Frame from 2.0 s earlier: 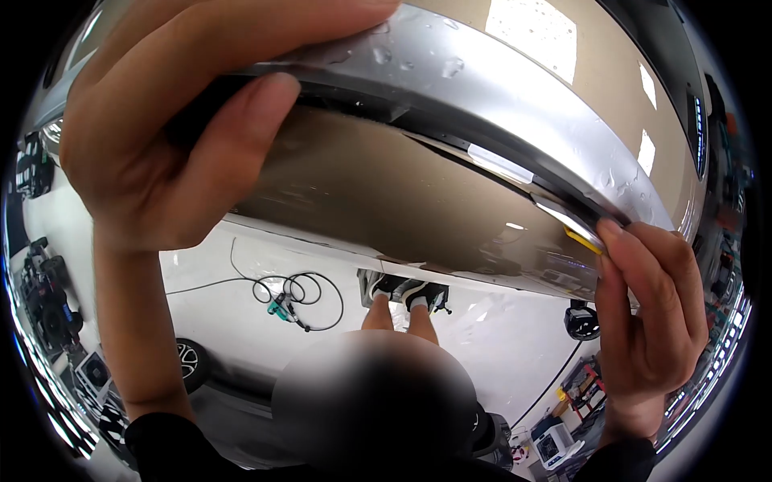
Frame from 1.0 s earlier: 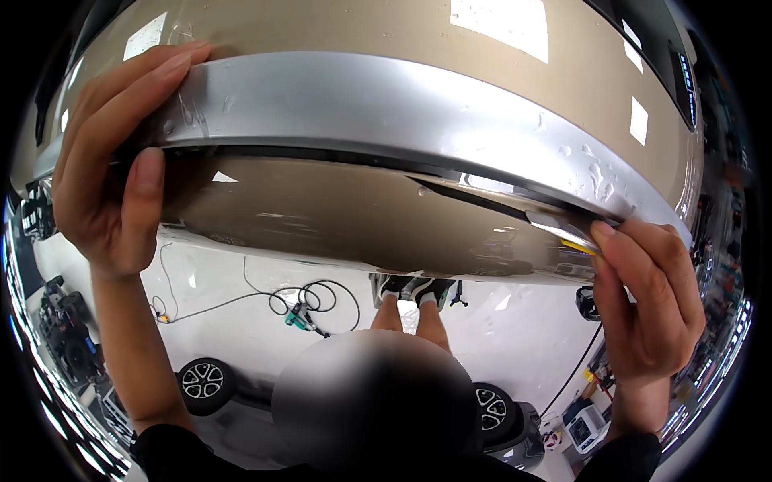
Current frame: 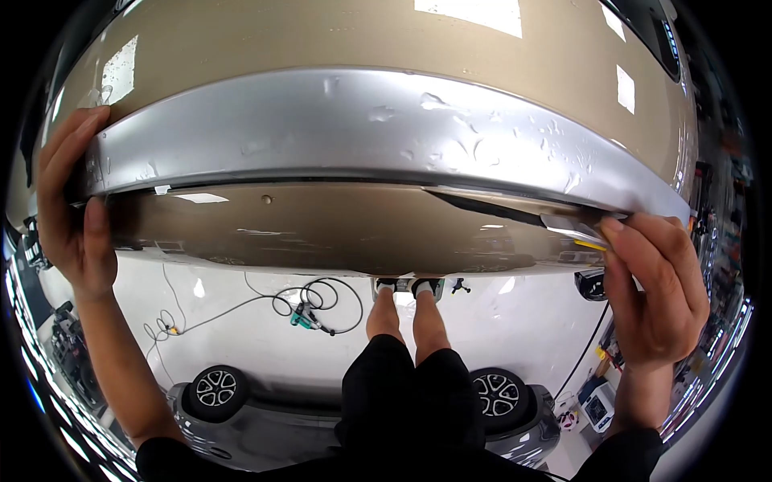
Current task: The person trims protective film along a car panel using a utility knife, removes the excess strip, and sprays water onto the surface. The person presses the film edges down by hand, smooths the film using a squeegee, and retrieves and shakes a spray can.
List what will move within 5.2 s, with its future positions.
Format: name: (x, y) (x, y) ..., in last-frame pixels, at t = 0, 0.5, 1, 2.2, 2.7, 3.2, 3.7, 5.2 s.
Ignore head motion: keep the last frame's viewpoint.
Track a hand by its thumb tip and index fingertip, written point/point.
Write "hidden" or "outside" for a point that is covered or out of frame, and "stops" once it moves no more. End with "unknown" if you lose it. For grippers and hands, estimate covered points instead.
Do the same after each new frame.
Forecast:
utility knife with yellow slider: (573, 230) (595, 229) (616, 230) (644, 231) (652, 230) (661, 231) (667, 232) (681, 239)
left hand: (97, 198)/(91, 123) (97, 195)/(89, 116) (91, 195)/(84, 113) (72, 186)/(74, 116) (46, 197)/(52, 169) (48, 197)/(41, 183) (46, 186)/(41, 168) unknown
right hand: (606, 251)/(616, 225) (622, 249)/(633, 221) (641, 250)/(651, 226) (663, 246)/(670, 228) (668, 243)/(675, 226) (676, 244)/(682, 229) (680, 244)/(686, 229) (690, 247)/(696, 235)

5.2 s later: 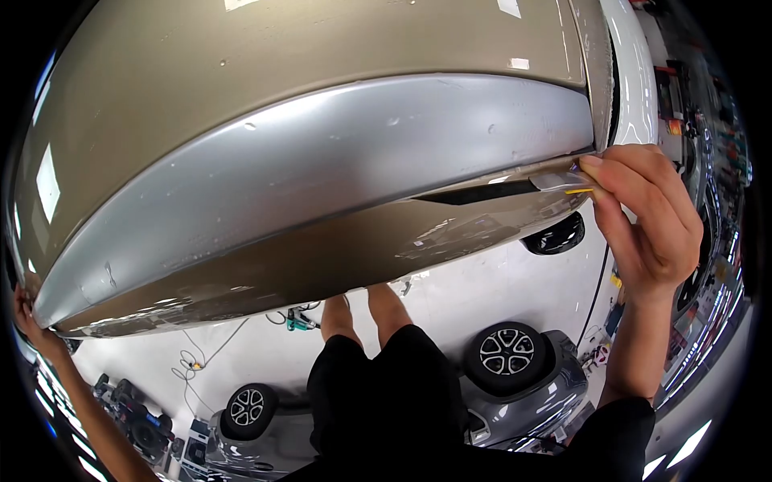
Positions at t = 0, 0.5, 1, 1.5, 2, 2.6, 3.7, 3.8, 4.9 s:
utility knife with yellow slider: (561, 182) (585, 181) (598, 178) (608, 176) (613, 173) (616, 170) (619, 170) (618, 170) (632, 195)
right hand: (600, 192)/(602, 164) (618, 188)/(621, 167) (627, 185)/(628, 165) (628, 182)/(631, 161) (631, 178)/(633, 161) (632, 176)/(633, 159) (634, 177)/(634, 162) (633, 179)/(633, 165) (647, 216)/(658, 198)

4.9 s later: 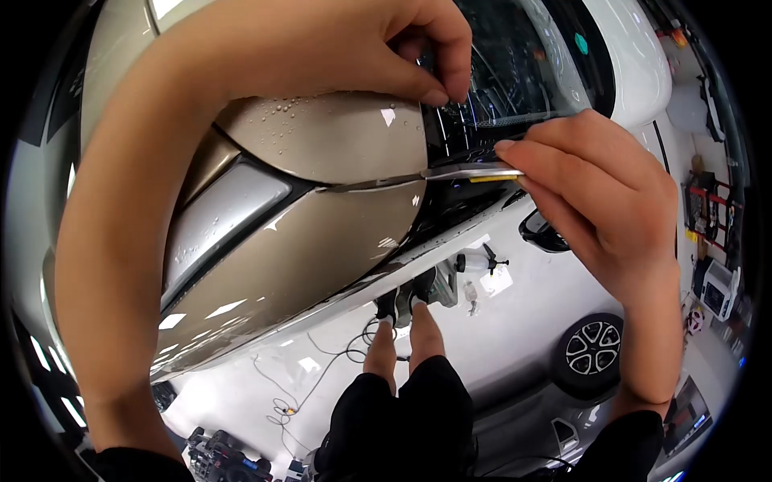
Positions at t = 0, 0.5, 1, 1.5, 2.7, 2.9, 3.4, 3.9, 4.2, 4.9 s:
utility knife with yellow slider: (464, 174) (463, 186) (453, 197) (444, 211) (473, 184) (479, 176) (487, 170) (495, 168) (497, 169) (585, 156)
left hand: (457, 101)/(468, 94) (413, 93)/(421, 66) (427, 114)/(440, 88) (432, 121)/(447, 99) (448, 108)/(465, 92) (438, 107)/(456, 90) (406, 96)/(429, 80) (371, 80)/(396, 64) (352, 70)/(378, 54) (341, 40)/(369, 28)
right hand: (541, 182)/(520, 149) (519, 190)/(500, 144) (502, 194)/(485, 159) (487, 210)/(475, 179) (513, 171)/(498, 147) (514, 165)/(500, 142) (517, 160)/(504, 138) (524, 163)/(510, 136) (525, 164)/(511, 137) (570, 161)/(560, 139)

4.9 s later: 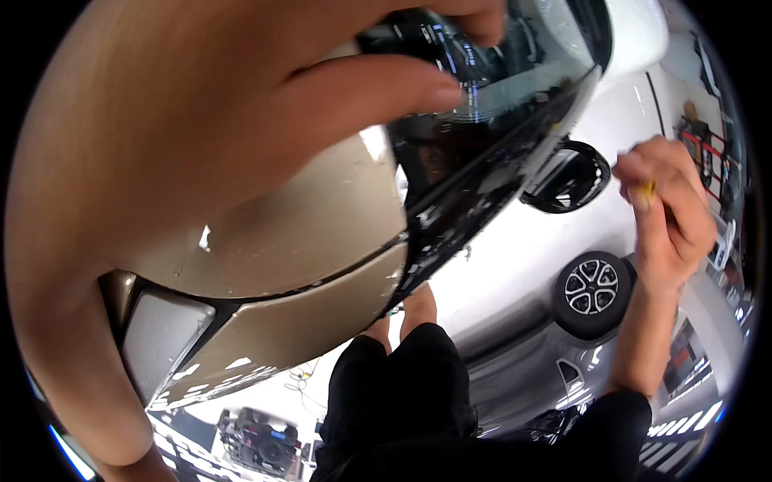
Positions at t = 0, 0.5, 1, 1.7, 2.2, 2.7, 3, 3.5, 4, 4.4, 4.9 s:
utility knife with yellow slider: (645, 187) (552, 229) (421, 344) outside outside outside outside hidden outside (553, 435) (581, 344)
thin strip of clear film: hidden hidden (396, 294) outside outside outside outside outside (473, 467) (508, 424) (309, 321)
right hand: (625, 186)/(618, 155) (540, 266)/(542, 244) (456, 296)/(448, 313) outside outside outside outside unknown

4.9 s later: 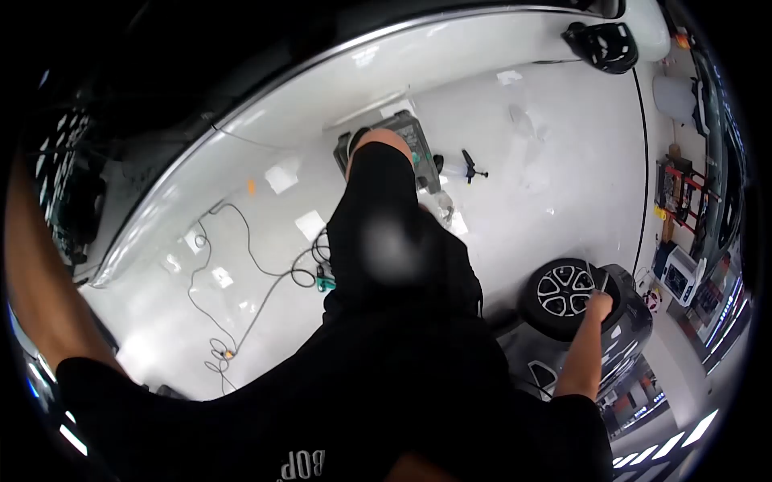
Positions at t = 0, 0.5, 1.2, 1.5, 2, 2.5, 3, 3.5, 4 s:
utility knife with yellow slider: (604, 284) (542, 330) hidden hidden hidden hidden hidden hidden hidden
gray plastic step stool: (388, 147) (388, 147) (388, 147) (388, 147) (374, 192) (355, 216) (374, 163) (354, 201) (343, 197)
gray hose spray nozzle: (328, 272) (328, 272) (328, 272) (328, 272) (328, 272) (328, 272) (332, 268) (342, 277) (406, 318)
right hand: (593, 290)/(594, 296) (533, 340)/(533, 338) (461, 302)/(461, 300) (452, 299)/(454, 296) (360, 217)/(376, 207) (332, 243)/(347, 232) (336, 219)/(335, 202) (319, 240)/(329, 220) (411, 339)/(412, 326)

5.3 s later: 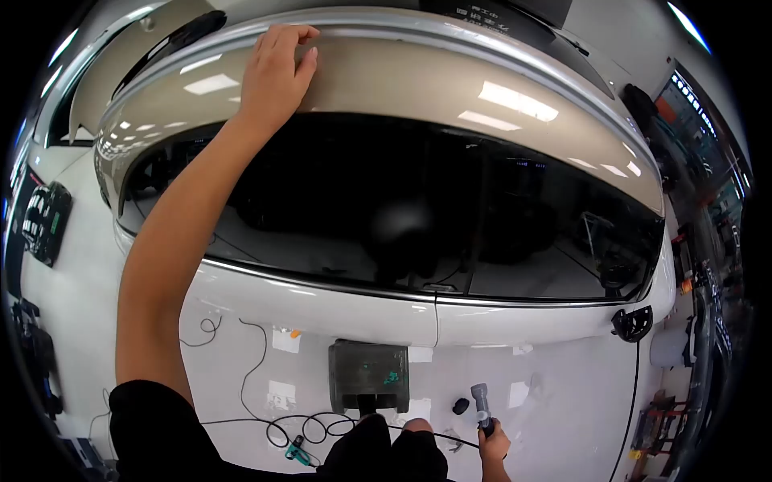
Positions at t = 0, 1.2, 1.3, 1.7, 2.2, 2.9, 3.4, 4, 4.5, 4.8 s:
gray hose spray nozzle: (482, 407) (606, 168) (608, 238) outside hidden hidden outside outside (347, 102) (468, 36)
left hand: (313, 50)/(315, 34) (337, 18)/(341, 9) (337, 19)/(341, 8) (336, 26)/(337, 12) (334, 32)/(339, 16) (316, 23)/(330, 7) (224, 69)/(229, 57) (235, 53)/(242, 48) (249, 50)/(254, 40) (290, 37)/(299, 22)
right hand: (482, 429)/(494, 420) (579, 300)/(580, 303) (568, 348)/(571, 346) outside unknown

